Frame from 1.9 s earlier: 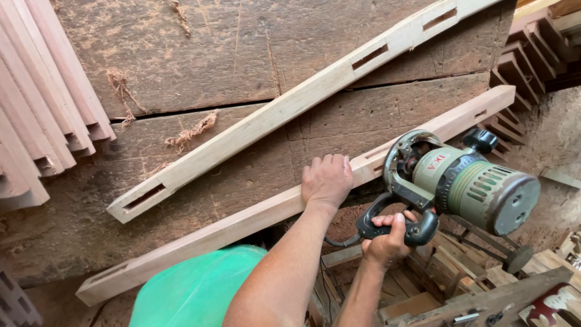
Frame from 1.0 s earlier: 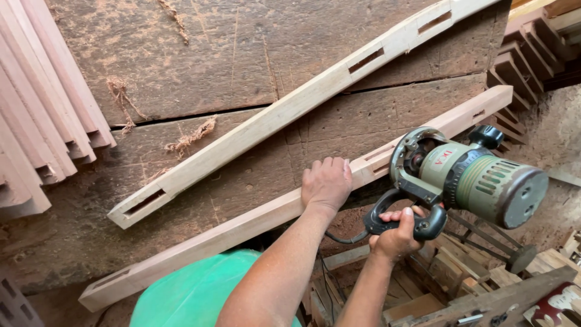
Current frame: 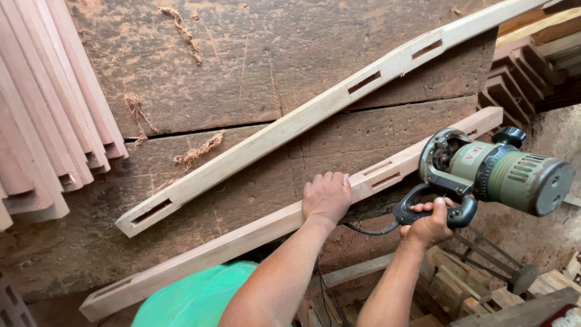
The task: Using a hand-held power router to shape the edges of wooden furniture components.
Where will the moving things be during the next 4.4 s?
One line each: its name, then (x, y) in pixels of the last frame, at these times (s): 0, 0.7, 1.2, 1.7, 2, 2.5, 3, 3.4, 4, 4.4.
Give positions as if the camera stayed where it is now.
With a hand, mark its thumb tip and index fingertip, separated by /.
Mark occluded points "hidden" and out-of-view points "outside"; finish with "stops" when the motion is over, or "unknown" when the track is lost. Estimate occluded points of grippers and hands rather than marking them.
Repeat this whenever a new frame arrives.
green power router: (492, 173) (513, 154) (530, 146) (541, 138) (550, 134) (557, 126) (557, 137) (508, 187) (446, 232) (451, 233)
long pinkish mortised wooden piece: (298, 215) (301, 215) (304, 213) (308, 211) (307, 210) (315, 204) (331, 194) (350, 191) (347, 194) (312, 217)
left hand: (347, 182)/(339, 184) (348, 179)/(340, 183) (350, 178)/(343, 182) (351, 177)/(343, 183) (351, 176)/(343, 184) (350, 179)/(341, 181) (351, 178)/(342, 185) (352, 182)/(343, 185) (349, 186)/(340, 192) (285, 262)/(283, 256)
right hand: (443, 200)/(449, 201) (468, 180)/(473, 182) (482, 170)/(488, 172) (496, 165)/(498, 163) (502, 161)/(505, 159) (511, 153)/(513, 151) (508, 159)/(513, 157) (457, 212)/(476, 204) (423, 272)/(421, 264) (431, 269)/(432, 263)

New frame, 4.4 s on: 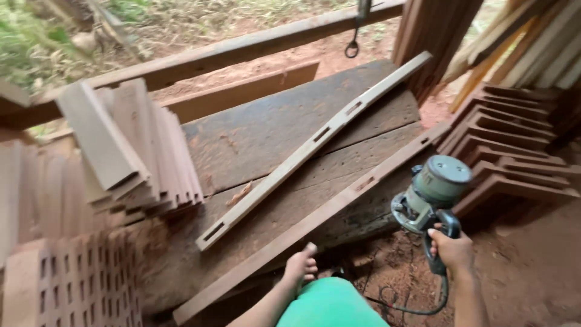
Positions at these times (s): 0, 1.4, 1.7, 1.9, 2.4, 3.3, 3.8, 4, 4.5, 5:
green power router: (432, 195) hidden hidden hidden (434, 193) (442, 185) (446, 195) (443, 196) (436, 199) (437, 197)
long pinkish mortised wooden piece: (322, 214) (132, 106) (236, 53) (280, 17) (534, 10) (364, 148) (342, 181) (339, 181) (400, 144) (425, 133)
left hand: (310, 250)/(313, 254) (223, 101)/(170, 105) (329, 77)/(271, 56) (420, 50)/(317, 1) (483, 118)/(496, 35) (355, 171)/(355, 148) (238, 312)/(233, 287) (236, 314)/(232, 298) (295, 243)/(294, 223) (320, 240)/(312, 221)

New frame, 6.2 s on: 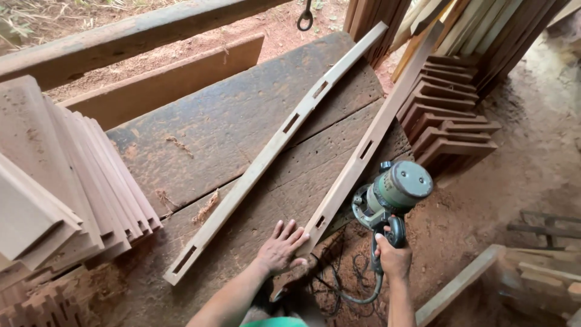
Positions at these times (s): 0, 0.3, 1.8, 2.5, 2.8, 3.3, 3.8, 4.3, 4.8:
green power router: (392, 196) (397, 188) (384, 192) (376, 207) (364, 224) (351, 243) (341, 252) (335, 259) (335, 260)
long pinkish mortised wooden piece: (386, 116) (393, 104) (365, 116) (352, 147) (353, 153) (347, 169) (342, 175) (337, 182) (336, 183)
left hand: (307, 264)/(307, 234) (309, 259)/(315, 227) (309, 248)/(312, 221) (310, 246)/(316, 221) (310, 242)/(319, 218) stops
right hand: (382, 238)/(384, 229) (385, 235)/(391, 225) (362, 235)/(366, 229) (349, 245)/(357, 239) (332, 262)/(341, 254) (318, 280)/(327, 272) (311, 291)/(320, 283) (306, 294)/(316, 287) (305, 297)/(317, 290)

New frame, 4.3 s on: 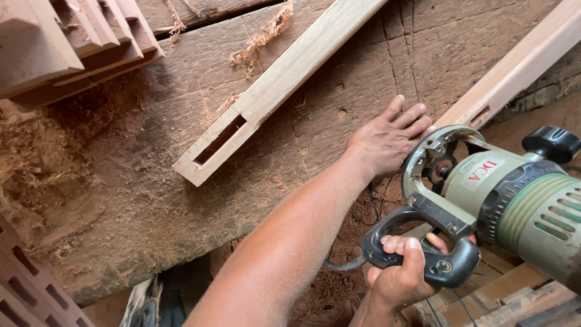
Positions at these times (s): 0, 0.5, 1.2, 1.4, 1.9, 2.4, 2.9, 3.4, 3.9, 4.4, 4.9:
green power router: (502, 202) (498, 203) (517, 194) (537, 179) outside outside outside outside outside outside outside
long pinkish mortised wooden piece: (522, 62) (517, 64) (543, 46) (580, 15) outside outside outside outside outside outside outside
left hand: (408, 157)/(433, 131) (405, 156)/(433, 129) (411, 153)/(435, 125) (413, 148)/(435, 123) (449, 166)/(438, 116) (443, 160)/(434, 117) (446, 156)/(435, 110) (447, 151)/(435, 110) (449, 149)/(436, 106) stops
right hand: (415, 244)/(435, 236) (412, 247)/(434, 240) (427, 241)/(446, 236) (446, 236)/(460, 228) (486, 202)/(501, 191) (520, 171)/(538, 161) (559, 122)/outside outside outside outside outside

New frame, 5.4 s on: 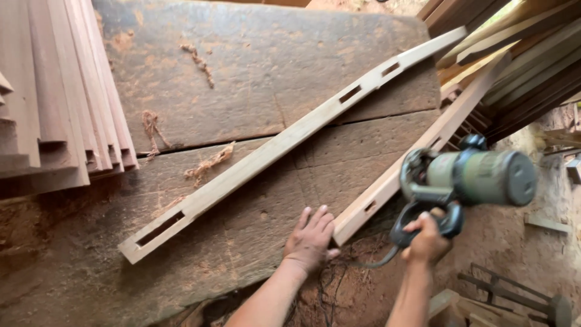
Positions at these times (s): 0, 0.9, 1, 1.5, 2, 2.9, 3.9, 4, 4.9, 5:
green power router: (463, 180) (444, 232) (449, 226) (446, 197) (466, 182) (474, 170) (425, 227) (420, 232) (440, 249) (438, 246)
long pinkish mortised wooden piece: (449, 121) (476, 130) (472, 131) (457, 113) (445, 111) (445, 113) (481, 128) (479, 135) (414, 192) (408, 190)
left hand: (337, 250)/(333, 218) (335, 250)/(330, 222) (335, 250)/(330, 220) (339, 247)/(333, 220) (333, 249)/(328, 219) (332, 245)/(328, 218) (337, 252)/(333, 226) (334, 261)/(330, 233) (301, 271)/(293, 259) (322, 253)/(320, 239)
right hand: (426, 218)/(439, 204) (408, 278)/(413, 268) (414, 273)/(420, 261) (412, 240)/(416, 235) (424, 216)/(431, 212) (432, 202)/(440, 198) unknown

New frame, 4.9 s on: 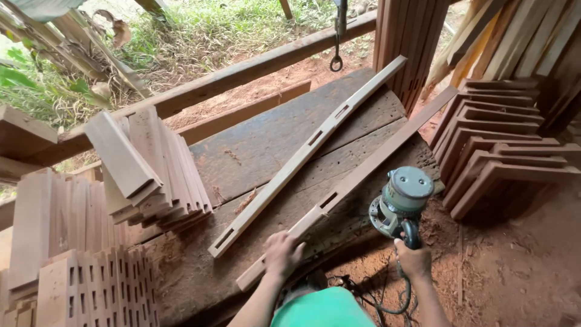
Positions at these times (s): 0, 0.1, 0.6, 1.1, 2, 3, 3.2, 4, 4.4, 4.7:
long pinkish mortised wooden piece: (361, 171) (360, 172) (374, 163) (379, 162) (377, 171) (359, 178) (346, 181) (344, 191) (342, 190) (318, 175)
left hand: (302, 244)/(295, 237) (317, 232)/(312, 223) (333, 216)/(336, 212) (332, 214)/(330, 212) (327, 219)/(326, 215) (300, 233)/(297, 217) (292, 225)/(301, 237) (282, 234)/(289, 238) (281, 230)/(288, 233) (262, 195)/(267, 197)

